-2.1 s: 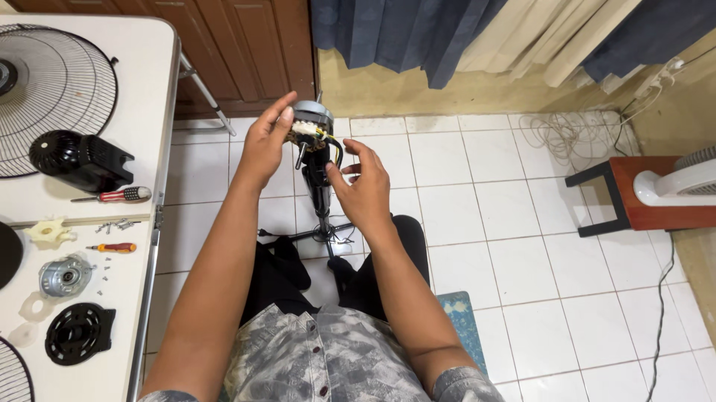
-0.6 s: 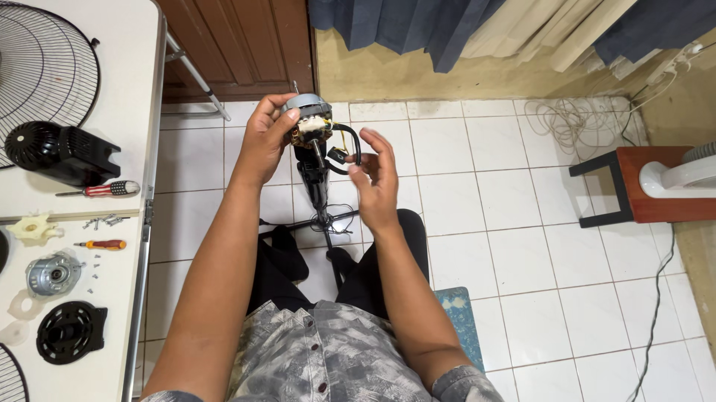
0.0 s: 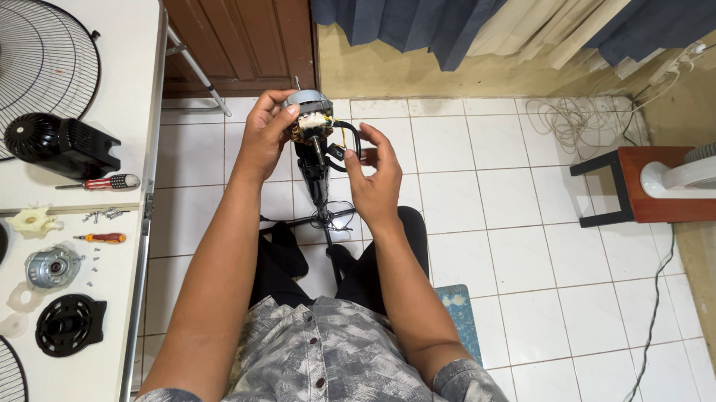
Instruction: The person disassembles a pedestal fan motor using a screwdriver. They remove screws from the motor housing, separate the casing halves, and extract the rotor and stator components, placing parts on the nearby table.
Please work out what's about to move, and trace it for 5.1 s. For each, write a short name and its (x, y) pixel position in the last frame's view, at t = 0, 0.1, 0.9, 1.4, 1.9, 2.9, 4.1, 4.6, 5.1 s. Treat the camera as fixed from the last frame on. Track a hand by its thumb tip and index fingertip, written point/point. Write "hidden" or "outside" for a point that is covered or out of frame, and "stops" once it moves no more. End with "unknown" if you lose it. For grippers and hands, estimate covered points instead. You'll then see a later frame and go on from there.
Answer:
stator with copper windings: (311, 122) (311, 123) (312, 122) (313, 119) (313, 119) (310, 122) (312, 129) (315, 134) (320, 139)
rotor with steel shaft: (313, 132) (313, 133) (314, 133) (316, 129) (317, 128) (315, 130) (316, 136) (317, 140) (322, 144)
right hand: (348, 152)/(362, 127) (337, 153)/(353, 122) (299, 143)/(329, 116) (297, 137)/(328, 112) (299, 137)/(330, 113) (296, 138)/(327, 117) (305, 151)/(330, 125) (310, 155)/(332, 130) (310, 158)/(339, 134)

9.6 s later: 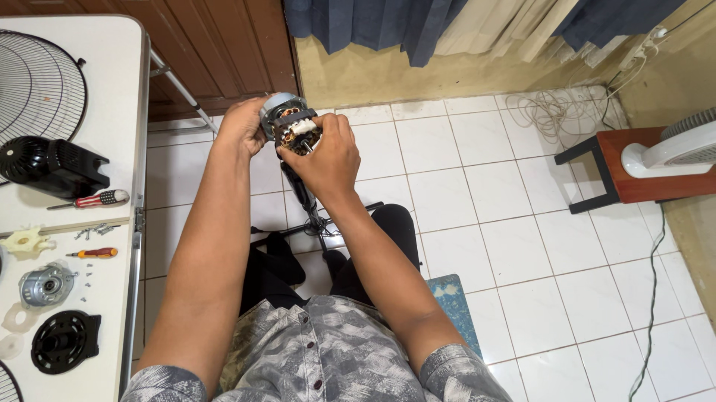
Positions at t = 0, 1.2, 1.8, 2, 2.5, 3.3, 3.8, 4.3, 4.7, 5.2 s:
stator with copper windings: (298, 130) (296, 132) (300, 129) (302, 130) (307, 133) (314, 140) (317, 138) (315, 145) (320, 154) (327, 157)
rotor with steel shaft: (301, 137) (300, 139) (305, 136) (307, 136) (311, 139) (314, 144) (318, 143) (316, 148) (320, 157) (327, 159)
left hand: (273, 91)/(278, 96) (266, 88)/(277, 95) (267, 90)/(275, 98) (270, 93)/(277, 100) (279, 107)/(277, 88) (282, 103)/(286, 102) (289, 102)/(291, 103) (285, 96)/(291, 97) (282, 93)/(287, 102) (278, 94)/(286, 105)
right hand: (282, 150)/(313, 126) (286, 152)/(312, 126) (288, 150)/(316, 120) (292, 151)/(317, 123) (297, 152)/(323, 125) (302, 159)/(330, 132) (305, 157)/(332, 129) (302, 161)/(330, 137) (306, 172)/(335, 149) (310, 175)/(341, 151)

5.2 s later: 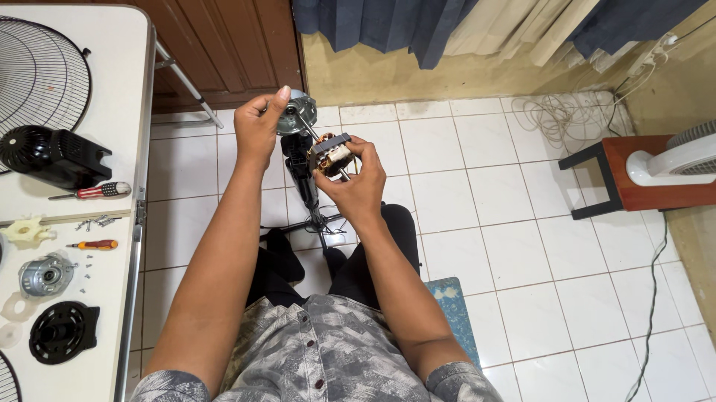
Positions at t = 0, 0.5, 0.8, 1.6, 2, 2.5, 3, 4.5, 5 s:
stator with copper windings: (332, 154) (337, 153) (338, 152) (346, 153) (348, 153) (351, 152) (351, 159) (316, 183) (287, 183)
rotor with steel shaft: (332, 156) (337, 156) (338, 154) (346, 154) (348, 154) (351, 153) (351, 160) (312, 185) (284, 182)
left hand: (285, 91)/(292, 101) (284, 97)/(288, 102) (276, 96)/(283, 101) (289, 109)/(297, 83) (295, 104)/(285, 89) (285, 96)/(281, 96) (273, 120)/(271, 117) (328, 209)/(299, 160) (240, 170)/(268, 154)
right hand: (315, 171)/(347, 149) (319, 169)/(352, 147) (322, 169)/(355, 147) (332, 168)/(364, 149) (333, 167)/(366, 149) (335, 165)/(368, 148) (334, 177)/(371, 154) (314, 203)/(320, 157) (295, 212)/(285, 157)

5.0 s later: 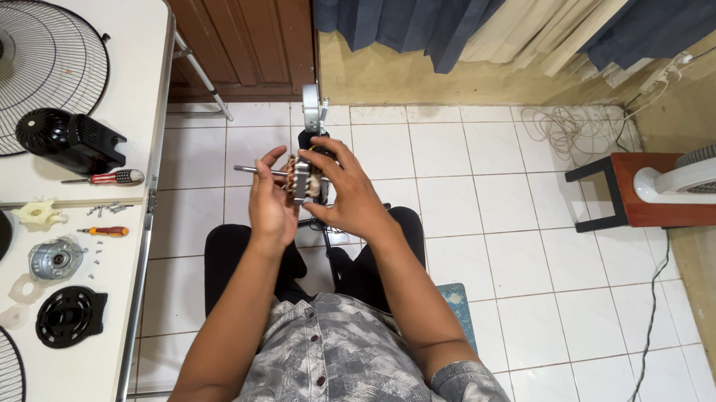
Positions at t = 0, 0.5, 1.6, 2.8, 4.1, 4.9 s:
stator with copper windings: (302, 180) (278, 187) (293, 179) (304, 172) (299, 175) (325, 166)
rotor with steel shaft: (299, 179) (282, 186) (296, 179) (301, 171) (301, 176) (319, 168)
left hand: (256, 164)/(283, 150) (250, 162)/(277, 162) (268, 149)/(300, 157) (298, 168)/(305, 155) (272, 165)/(297, 157) (342, 194)/(307, 143)
right hand: (309, 209)/(302, 154) (329, 168)/(343, 170) (300, 190)/(309, 191) (319, 182)/(321, 171) (324, 188)/(324, 183) (359, 156)/(350, 149)

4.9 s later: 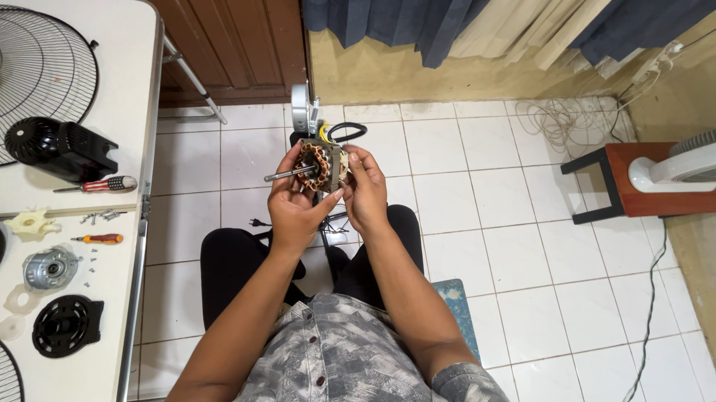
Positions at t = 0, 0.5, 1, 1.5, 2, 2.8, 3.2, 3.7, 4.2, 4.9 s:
stator with copper windings: (321, 166) (317, 162) (330, 164) (337, 164) (331, 163) (328, 162) (333, 165) (336, 169) (329, 168) (304, 175)
rotor with steel shaft: (315, 169) (317, 165) (331, 166) (337, 166) (330, 166) (328, 165) (334, 169) (338, 174) (338, 184) (355, 156)
left hand: (339, 194)/(302, 144) (338, 185)/(293, 144) (309, 182)/(282, 141) (310, 155)/(333, 152) (302, 158)/(327, 149) (300, 153)/(315, 144) (307, 158)/(321, 150) (310, 164)/(322, 154) (303, 158)/(317, 148) (286, 159)/(303, 149)
right hand: (355, 156)/(345, 150) (337, 166)/(337, 144) (354, 164)/(344, 144) (360, 160)/(351, 142) (348, 161)/(347, 139) (325, 203)/(326, 181) (323, 198)/(325, 184) (337, 192)/(336, 183) (337, 201)/(340, 194) (426, 157)/(409, 158)

